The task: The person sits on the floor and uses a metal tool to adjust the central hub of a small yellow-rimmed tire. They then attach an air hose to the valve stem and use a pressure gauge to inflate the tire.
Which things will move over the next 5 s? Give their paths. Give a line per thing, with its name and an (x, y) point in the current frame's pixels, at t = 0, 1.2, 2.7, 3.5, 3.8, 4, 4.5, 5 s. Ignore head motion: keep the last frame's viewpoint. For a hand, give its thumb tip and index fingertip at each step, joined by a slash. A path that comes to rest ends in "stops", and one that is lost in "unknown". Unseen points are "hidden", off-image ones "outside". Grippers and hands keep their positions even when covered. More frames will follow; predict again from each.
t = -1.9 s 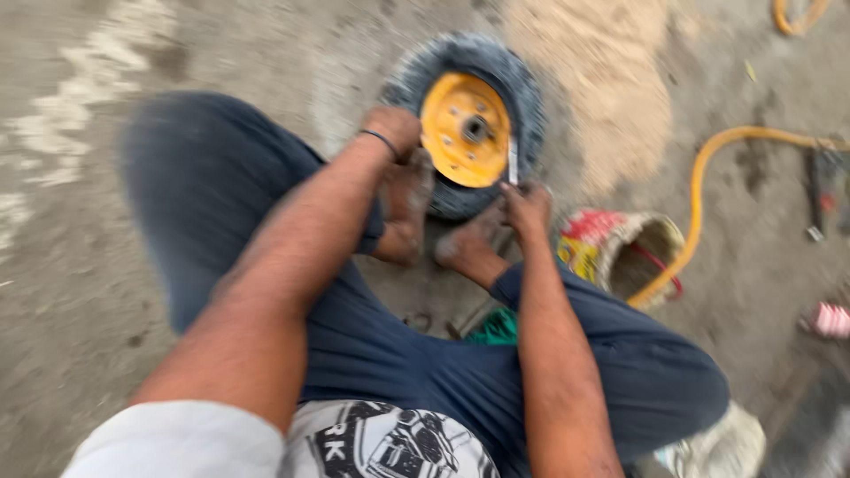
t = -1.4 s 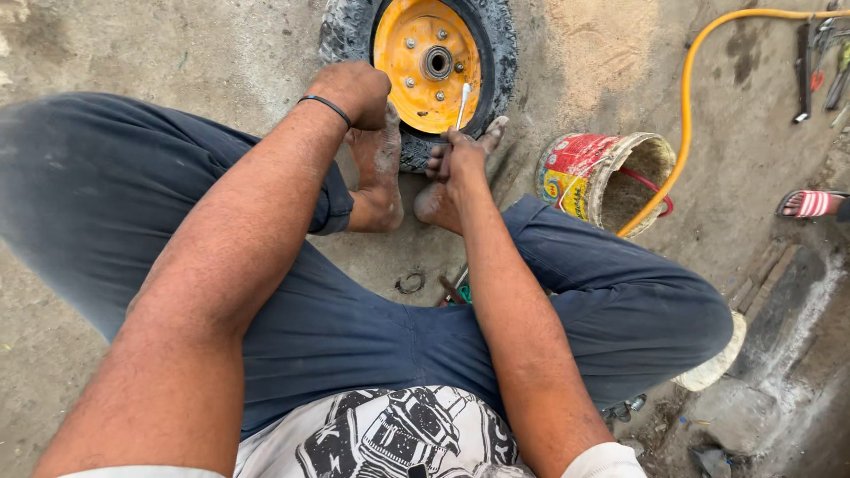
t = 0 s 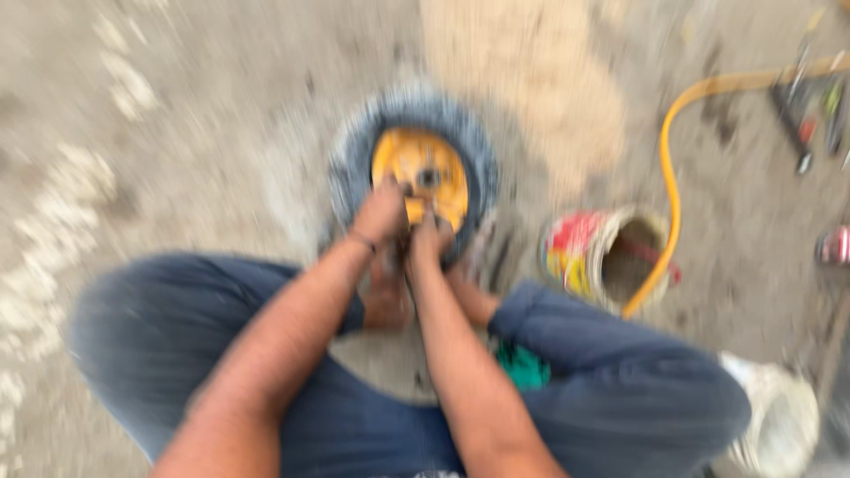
short silver tire lever: (430, 212) hidden (491, 228) (489, 227) (487, 227) stops
left hand: (402, 201)/(409, 188) (392, 205)/(392, 180) (395, 226)/(395, 197) (380, 227)/(387, 206) (382, 215)/(369, 173) (376, 213)/(368, 176) (368, 214)/(367, 180) (379, 212)/(366, 174)
right hand: (430, 191)/(431, 188) (447, 190)/(459, 187) (506, 241)/(517, 238) (509, 239)/(511, 234) (508, 243)/(511, 236) (506, 239)/(508, 231) (508, 236)/(509, 232) (502, 244)/(504, 239)

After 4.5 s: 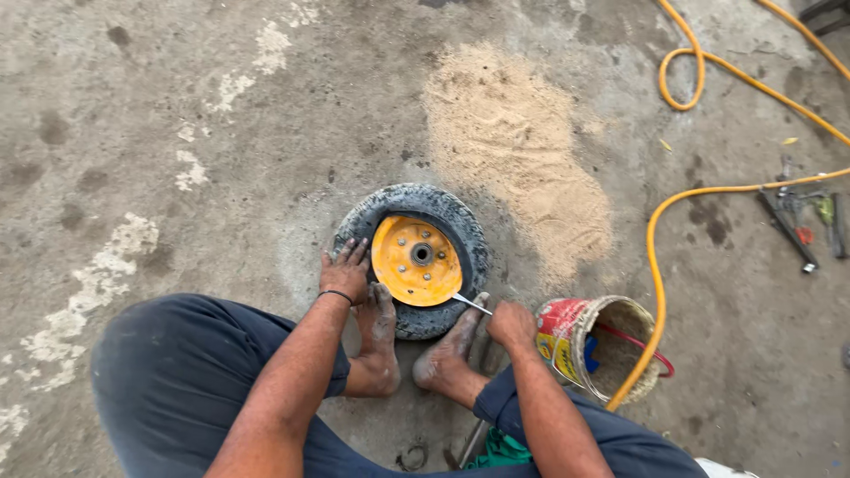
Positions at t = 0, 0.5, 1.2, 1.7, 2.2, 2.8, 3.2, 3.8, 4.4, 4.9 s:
short silver tire lever: (477, 307) (473, 309) (471, 310) (471, 309) (486, 306) (620, 282) (599, 187) (598, 175) (620, 214) (596, 188)
long dark metal tire iron: hidden hidden hidden hidden hidden hidden hidden (325, 305) (405, 389) (405, 389)
left hand: (364, 285)/(369, 253) (375, 283)/(368, 249) (376, 308)/(370, 250) (383, 329)/(367, 252) (387, 326)/(374, 253) (349, 286)/(343, 274) (337, 288)/(334, 290) (311, 292)/(300, 287) (484, 263)/(452, 252) (489, 265)/(451, 247)
right hand: (499, 318)/(501, 315) (491, 326)/(495, 321) (490, 324)/(492, 323) (487, 322)/(491, 321) (504, 322)/(505, 314) (620, 309)/(638, 307) (586, 211)/(607, 225) (592, 201)/(613, 203) (602, 220)/(614, 227) (597, 218)/(608, 219)

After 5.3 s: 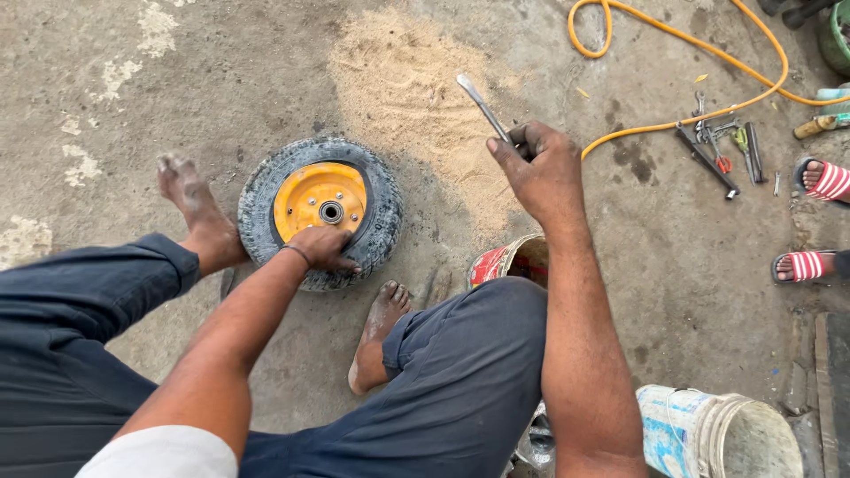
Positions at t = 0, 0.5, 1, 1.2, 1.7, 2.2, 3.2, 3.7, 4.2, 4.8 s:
small tire with yellow rim: (321, 211) (298, 219) (270, 223) (270, 223) (300, 241) (292, 248) (293, 250) (281, 261) stops
short silver tire lever: (490, 116) (455, 93) (329, 72) (344, 78) (342, 76) (217, 75) (322, 136) (446, 111) (433, 94) (420, 76)
left hand: (360, 269)/(343, 245) (319, 274)/(302, 258) (329, 269)/(305, 251) (336, 273)/(316, 246) (333, 309)/(330, 271) (305, 318)/(308, 294) (314, 270)/(313, 270) (298, 287)/(302, 284) (329, 292)/(323, 283) (329, 285)/(321, 277)
right hand: (490, 146)/(506, 148) (456, 121)/(474, 124) (341, 100)/(361, 100) (358, 107)/(376, 109) (364, 107)/(378, 104) (247, 105)/(262, 97) (352, 154)/(363, 145) (445, 117)/(446, 105) unknown

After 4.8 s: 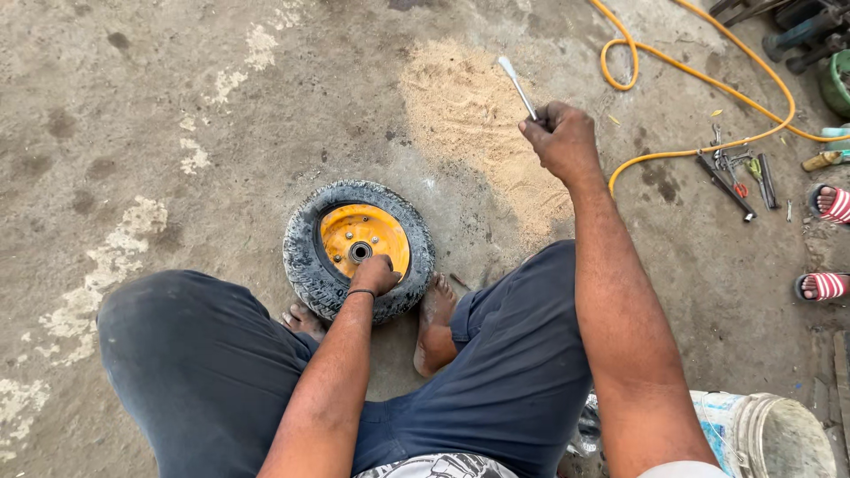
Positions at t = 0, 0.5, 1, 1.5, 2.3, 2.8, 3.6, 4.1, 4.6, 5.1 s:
short silver tire lever: (521, 92) (471, 164) (406, 182) (354, 253) (351, 254) (336, 256) (311, 258) (335, 263) (362, 277) (360, 270)
left hand: (402, 275)/(392, 269) (399, 260)/(386, 254) (323, 241)/(316, 242) (318, 228)/(292, 216) (331, 240)/(298, 222) (330, 239)/(306, 224) (320, 242)/(303, 238) (325, 238)/(306, 232) (319, 257)/(295, 227) (321, 247)/(300, 231)
right hand: (523, 125)/(533, 126) (483, 191)/(494, 176) (404, 201)/(406, 191) (367, 255)/(368, 268) (357, 256)/(361, 266) (339, 257)/(338, 253) (270, 285)/(270, 278) (347, 289)/(349, 253) (379, 276)/(380, 280) (378, 256)/(377, 271)

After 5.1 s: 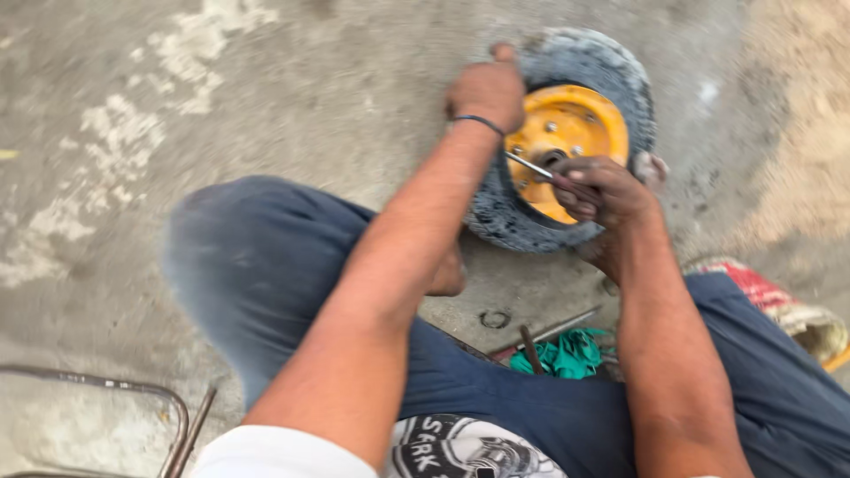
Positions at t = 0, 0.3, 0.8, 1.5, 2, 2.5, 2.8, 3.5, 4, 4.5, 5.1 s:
small tire with yellow rim: (558, 143) (555, 142) (558, 150) (552, 152) (552, 150) (555, 146) (547, 140) (560, 117) (551, 111) (553, 117) (555, 121)
short silver tire lever: (537, 169) (541, 170) (514, 168) (471, 155) (463, 156) (527, 152) (548, 130) (572, 87) (537, 140) (523, 149) (536, 133)
left hand: (506, 96)/(491, 51) (516, 103)/(499, 48) (512, 118)/(498, 48) (517, 124)/(481, 42) (524, 117)/(492, 32) (525, 108)/(490, 30) (504, 128)/(444, 86) (507, 78)/(483, 15) (516, 72)/(471, 16) (507, 91)/(459, 25) (504, 93)/(465, 34)
right hand: (574, 172)/(555, 182) (571, 175)/(541, 163) (534, 184)/(524, 173) (409, 167)/(402, 159) (406, 182)/(412, 187) (504, 202)/(495, 191) (515, 184)/(510, 174) (559, 131)/(593, 100) (544, 160)/(550, 151) (540, 164)/(532, 155) (549, 149)/(536, 129)

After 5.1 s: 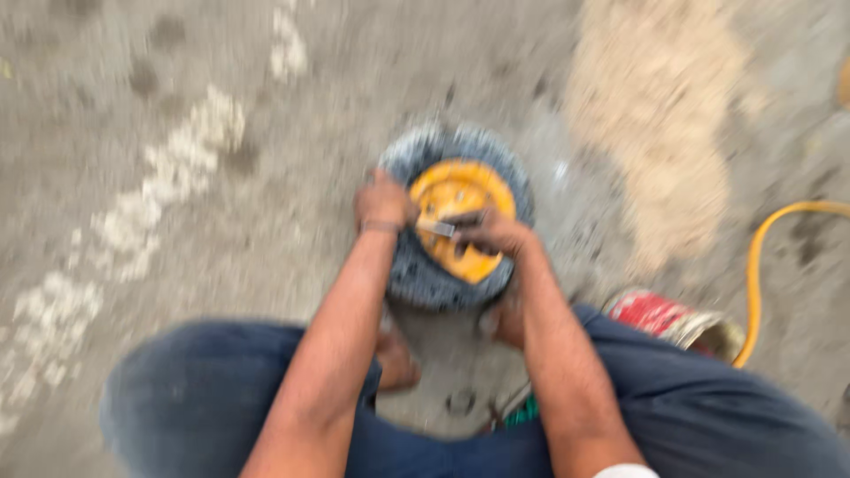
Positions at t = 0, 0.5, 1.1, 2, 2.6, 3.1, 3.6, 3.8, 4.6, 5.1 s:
short silver tire lever: (441, 228) (430, 225) (435, 225) (423, 228) (402, 232) (384, 235) hidden hidden hidden hidden
left hand: (408, 204)/(366, 168) (414, 207)/(368, 165) (409, 206)/(367, 165) (406, 201)/(368, 162) (400, 203)/(358, 165) (416, 211)/(359, 169) (430, 218)/(363, 170) (432, 213)/(364, 168) (431, 209)/(365, 164) (428, 204)/(365, 164)
right hand: (454, 239)/(441, 226) (442, 236)/(438, 223) (451, 228)/(439, 225) (439, 223)/(439, 224) (398, 221)/(392, 228) (339, 235)/(338, 242) (344, 286)/(353, 279) (415, 284)/(394, 257) (529, 153)/(526, 147) (439, 176)/(444, 175)

